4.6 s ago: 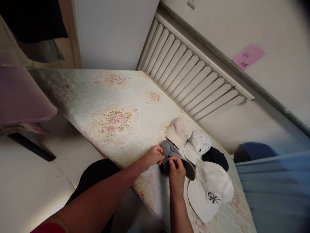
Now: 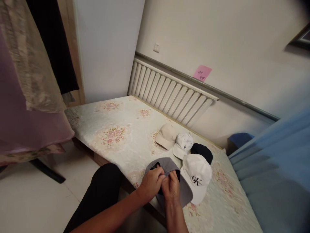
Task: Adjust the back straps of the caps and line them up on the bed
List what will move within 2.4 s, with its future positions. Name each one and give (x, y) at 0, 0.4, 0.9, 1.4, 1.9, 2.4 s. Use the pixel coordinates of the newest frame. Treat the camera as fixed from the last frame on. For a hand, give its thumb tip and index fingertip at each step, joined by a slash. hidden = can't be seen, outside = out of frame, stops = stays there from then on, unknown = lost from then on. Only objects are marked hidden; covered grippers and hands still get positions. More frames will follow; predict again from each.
left hand: (162, 176)/(163, 179) (159, 171)/(160, 173) (159, 170)/(157, 172) (161, 172)/(158, 174) stops
right hand: (168, 170)/(167, 167) (167, 165)/(165, 166) (163, 165)/(164, 170) (164, 164)/(164, 170) (164, 165)/(164, 170) (161, 172)/(164, 173)

